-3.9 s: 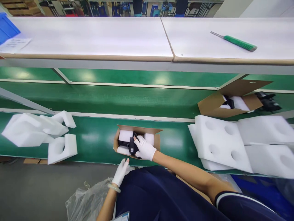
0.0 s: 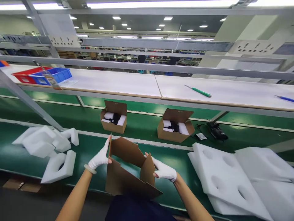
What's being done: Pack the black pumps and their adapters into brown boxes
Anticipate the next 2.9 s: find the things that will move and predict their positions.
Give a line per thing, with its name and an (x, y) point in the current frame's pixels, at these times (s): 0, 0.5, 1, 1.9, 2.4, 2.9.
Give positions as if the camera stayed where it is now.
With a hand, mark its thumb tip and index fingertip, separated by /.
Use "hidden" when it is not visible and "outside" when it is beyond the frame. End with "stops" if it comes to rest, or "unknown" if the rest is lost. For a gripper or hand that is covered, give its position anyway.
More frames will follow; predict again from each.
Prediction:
brown cardboard box: (131, 169) (124, 162) (124, 160) (124, 165) (116, 145) (118, 157)
left hand: (110, 161)/(109, 135) (111, 149)/(106, 135) (119, 146)/(122, 137) (110, 146)/(116, 149) (70, 136)/(86, 130) (104, 156)/(106, 157)
right hand: (155, 175)/(144, 151) (141, 154)/(144, 149) (138, 160)/(138, 154) (148, 154)/(142, 158) (154, 143)/(145, 141) (135, 155)/(136, 160)

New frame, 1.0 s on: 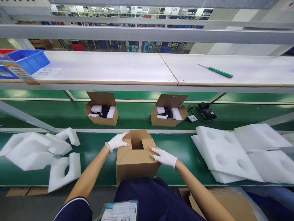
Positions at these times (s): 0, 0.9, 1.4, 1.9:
brown cardboard box: (137, 158) (137, 162) (131, 149) (129, 155)
left hand: (129, 144)/(130, 133) (118, 145)/(124, 146) (70, 150)/(88, 136) (114, 157)/(115, 157)
right hand: (152, 155)/(149, 148) (161, 147)/(154, 151) (176, 141)/(161, 137) (146, 150)/(148, 153)

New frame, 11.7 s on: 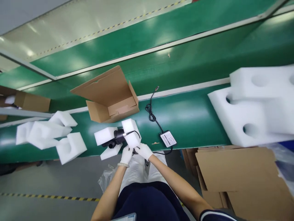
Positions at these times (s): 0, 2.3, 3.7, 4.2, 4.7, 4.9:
black pump: (117, 138) (112, 106) (110, 104) (112, 101) stops
white notched foam block: (107, 140) (100, 101) (108, 99) stops
white notched foam block: (132, 133) (134, 92) (127, 90) (129, 89) stops
left hand: (131, 147)/(134, 147) (88, 108)/(88, 102) (127, 112)/(129, 111) (128, 107)/(127, 107) (127, 107)/(128, 106) (127, 107)/(128, 105)
right hand: (138, 145)/(137, 145) (130, 108)/(134, 100) (128, 104)/(123, 100) (132, 103)/(128, 98) (131, 105)/(127, 103) (131, 101)/(125, 96)

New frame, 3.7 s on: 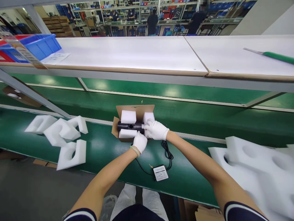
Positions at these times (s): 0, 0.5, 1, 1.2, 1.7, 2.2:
left hand: (143, 139)/(144, 138) (144, 135)/(142, 135) (143, 134)/(143, 134) (143, 134)/(143, 133) (143, 133)/(142, 133) (126, 127)/(129, 124)
right hand: (149, 133)/(146, 129) (152, 133)/(148, 128) (150, 135)/(147, 132) (151, 132)/(147, 126) (152, 135)/(146, 128) (152, 130)/(146, 123)

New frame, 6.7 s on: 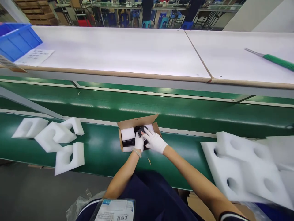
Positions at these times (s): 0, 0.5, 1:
brown cardboard box: (139, 134) (136, 132) (135, 128)
white notched foam block: (128, 136) (125, 133) (125, 130)
left hand: (144, 132)/(142, 128) (130, 151)/(129, 152) (129, 141)/(128, 142)
right hand: (148, 145)/(142, 132) (135, 140)/(135, 125) (142, 139)/(139, 126)

